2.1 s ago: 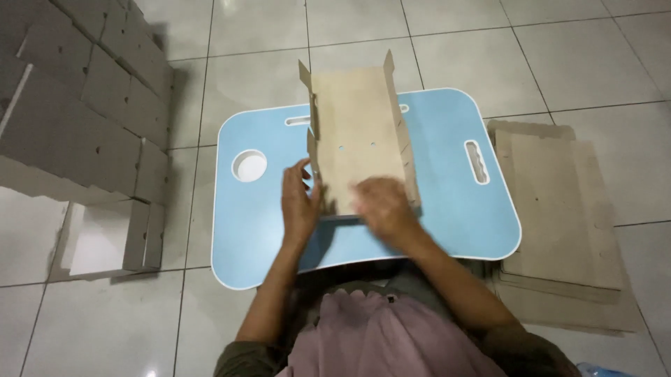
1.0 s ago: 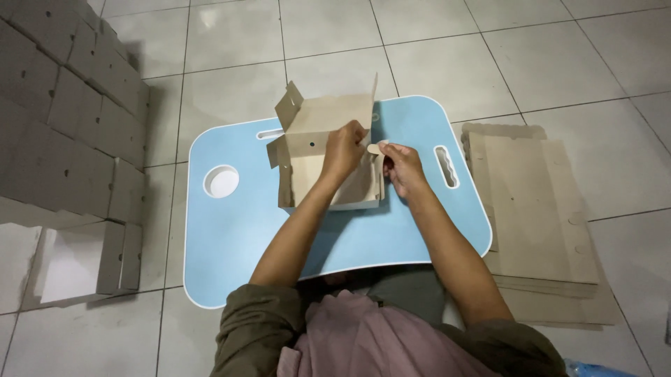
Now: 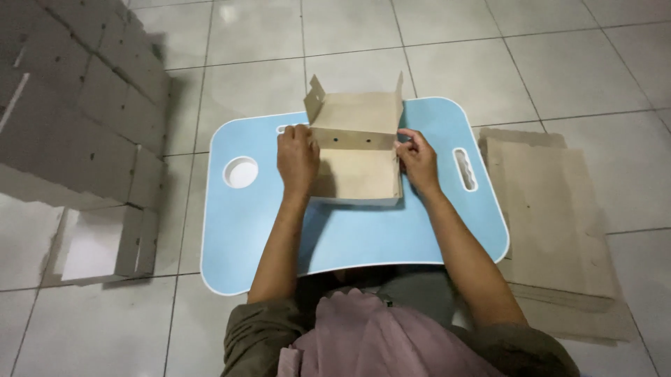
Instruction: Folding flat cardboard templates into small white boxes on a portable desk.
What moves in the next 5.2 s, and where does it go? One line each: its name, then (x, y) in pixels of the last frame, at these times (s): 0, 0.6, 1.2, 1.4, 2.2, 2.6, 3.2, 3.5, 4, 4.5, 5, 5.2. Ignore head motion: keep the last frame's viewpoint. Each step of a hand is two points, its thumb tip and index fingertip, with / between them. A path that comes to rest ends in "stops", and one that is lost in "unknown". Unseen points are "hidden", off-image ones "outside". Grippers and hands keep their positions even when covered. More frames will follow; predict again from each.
folding cardboard box: (354, 145) (361, 144) (371, 143) stops
left hand: (312, 145)/(308, 134) (313, 161)/(311, 152) (325, 156)/(330, 152) (323, 157)/(329, 152) (334, 160)/(336, 150) (332, 162)/(335, 151) (333, 164)/(326, 147) (334, 163)/(327, 149) (331, 162)/(326, 146) (335, 163)/(326, 148) (336, 159)/(327, 147) (330, 151)/(328, 143)
right hand: (395, 143)/(398, 131) (310, 139)/(299, 136) (336, 119)/(331, 127) (342, 118)/(337, 127) (346, 153)/(340, 139) (345, 155)/(339, 145) (345, 151)/(340, 154) (345, 153)/(338, 156) (342, 153)/(340, 155) (343, 155)/(342, 154) (335, 154)/(335, 154) (338, 150)/(338, 151)

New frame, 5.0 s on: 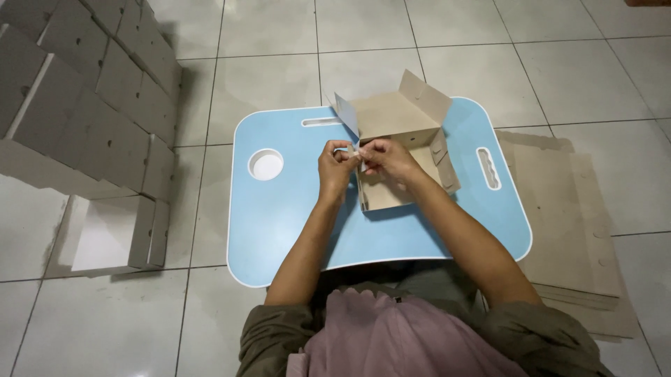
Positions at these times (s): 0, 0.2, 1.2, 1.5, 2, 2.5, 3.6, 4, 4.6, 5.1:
folding cardboard box: (402, 143) (401, 144) (372, 148) (368, 151) (371, 156) (371, 147) (355, 133) (355, 132) (350, 134) (356, 148)
left hand: (360, 158)/(350, 146) (354, 150)/(352, 142) (323, 123)/(325, 126) (327, 131)/(323, 126) (329, 140)/(327, 132) (352, 156)/(362, 146) (399, 126)/(404, 116) (399, 130)/(404, 123) (398, 131)/(402, 124) (372, 141)/(380, 126)
right hand: (361, 153)/(359, 154) (362, 150)/(360, 151) (417, 107)/(401, 110) (412, 117)/(397, 120) (392, 137)/(428, 115) (392, 139)/(432, 114) (417, 131)/(427, 146) (417, 129)/(427, 146) (413, 129)/(415, 130) (412, 131)/(422, 126)

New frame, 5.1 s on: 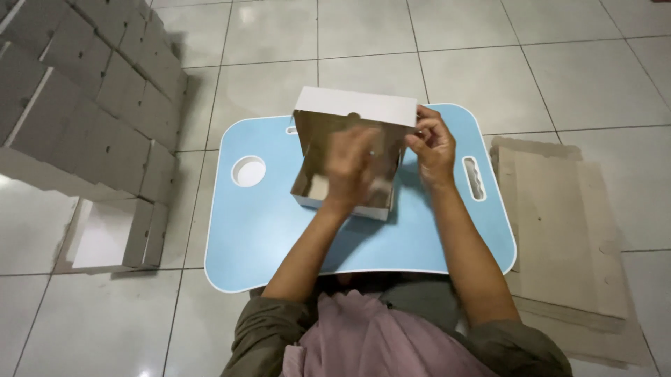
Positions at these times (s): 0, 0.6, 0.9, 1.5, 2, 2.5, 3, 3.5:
folding cardboard box: (352, 152) (376, 165) (385, 166) (384, 168) (391, 166) (392, 167) (398, 166) (397, 166)
left hand: (365, 145)/(371, 131) (351, 145)/(324, 136) (362, 161)/(344, 150) (343, 149)/(338, 136) (348, 145)/(345, 141) (348, 147)/(347, 141) (353, 148)/(348, 147) (351, 155)/(336, 119)
right hand: (408, 135)/(419, 131) (392, 155)/(400, 142) (365, 134)/(361, 126) (373, 115)/(374, 116) (365, 143)/(362, 138) (354, 150)/(357, 147) (360, 145)/(362, 139) (457, 145)/(472, 131)

